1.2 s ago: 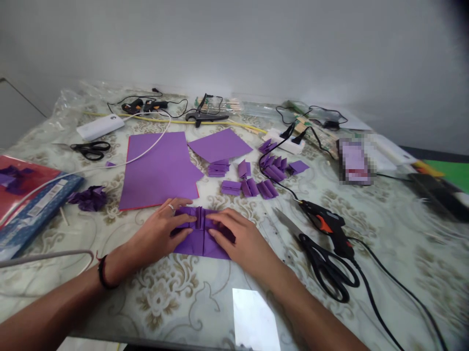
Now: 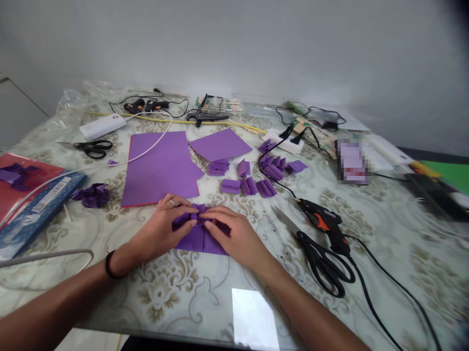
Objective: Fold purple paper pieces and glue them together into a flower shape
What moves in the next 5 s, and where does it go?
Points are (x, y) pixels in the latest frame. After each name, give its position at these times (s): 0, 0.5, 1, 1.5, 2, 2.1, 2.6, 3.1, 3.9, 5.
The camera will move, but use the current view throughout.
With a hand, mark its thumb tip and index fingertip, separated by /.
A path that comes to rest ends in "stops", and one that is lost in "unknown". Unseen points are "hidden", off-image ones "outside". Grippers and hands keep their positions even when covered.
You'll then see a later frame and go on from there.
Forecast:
large pleated purple origami piece: (201, 229) (201, 229) (202, 233) (203, 235) (203, 236) (203, 236) (203, 236) (202, 235) (212, 253) (211, 258)
left hand: (194, 220)/(200, 214) (190, 209)/(196, 209) (193, 221)/(199, 216) (194, 231)/(202, 228) (192, 231)/(192, 230) (195, 233)/(196, 229) (194, 230)/(199, 221) (193, 229)/(199, 221) (199, 227)/(199, 217) (193, 245)/(201, 243)
right hand: (206, 222)/(196, 219) (212, 215)/(201, 216) (210, 219)/(201, 218) (217, 222)/(207, 226) (220, 222)/(211, 229) (218, 223)/(208, 228) (206, 227)/(198, 223) (205, 229)/(199, 226) (206, 237)/(203, 213) (211, 248)/(205, 228)

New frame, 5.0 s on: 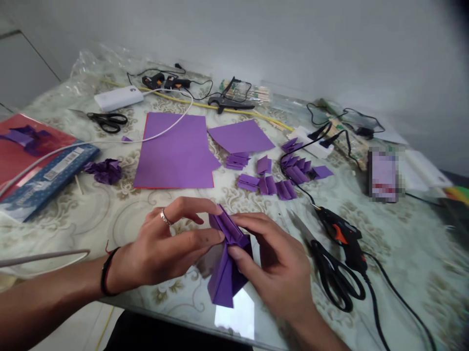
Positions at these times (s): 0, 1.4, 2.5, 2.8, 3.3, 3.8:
large pleated purple origami piece: (228, 254) (444, 241) (351, 66) (367, 113) (302, 183) (198, 240)
left hand: (211, 239)/(223, 238) (352, 195)/(383, 118) (314, 92)/(288, 32) (314, 110)/(317, 79) (326, 109)/(347, 60) (177, 203)/(196, 210)

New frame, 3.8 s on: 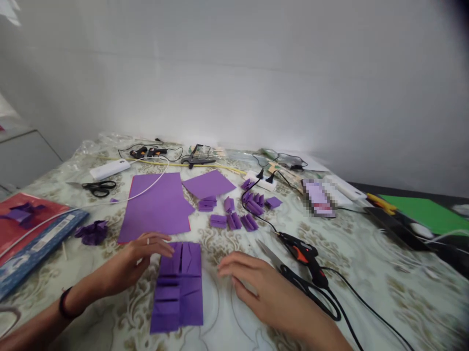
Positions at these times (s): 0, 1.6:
large pleated purple origami piece: (178, 286) (207, 250)
left hand: (159, 251)/(175, 255) (193, 265)/(195, 265)
right hand: (232, 277)/(214, 278) (213, 274)/(207, 275)

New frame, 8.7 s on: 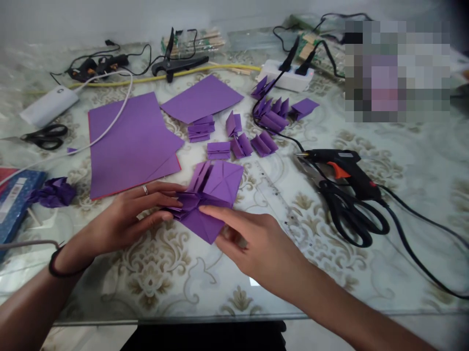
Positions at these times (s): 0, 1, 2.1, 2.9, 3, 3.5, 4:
large pleated purple origami piece: (209, 199) (199, 206) (210, 210) (215, 212) (217, 214) (212, 210) (193, 204)
left hand: (169, 215)/(181, 207) (173, 223)/(175, 184) (175, 220)/(195, 200) (186, 222)/(198, 214) (186, 222)/(198, 215) (179, 222)/(198, 211) (163, 211)/(182, 193)
right hand: (217, 231)/(198, 210) (205, 226)/(187, 223) (209, 230)/(188, 224) (221, 231)/(198, 222) (223, 232)/(198, 222) (222, 233)/(194, 217) (204, 224)/(178, 208)

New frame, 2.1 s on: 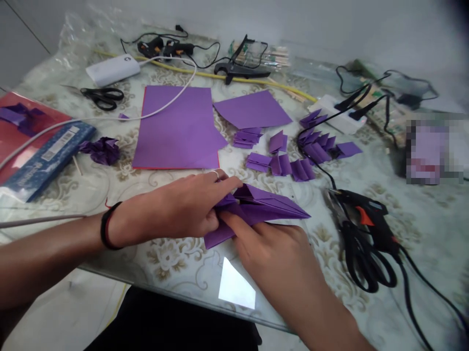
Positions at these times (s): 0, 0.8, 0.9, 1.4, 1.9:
large pleated purple origami piece: (249, 210) (252, 213) (253, 216) (248, 210) (233, 200)
left hand: (210, 208)/(233, 197) (219, 213)/(232, 210) (219, 213)/(232, 211) (215, 211)/(234, 207) (210, 196)/(226, 187)
right hand: (246, 227)/(222, 216) (255, 232)/(230, 217) (256, 233)/(230, 217) (251, 234)/(226, 212) (235, 221)/(212, 198)

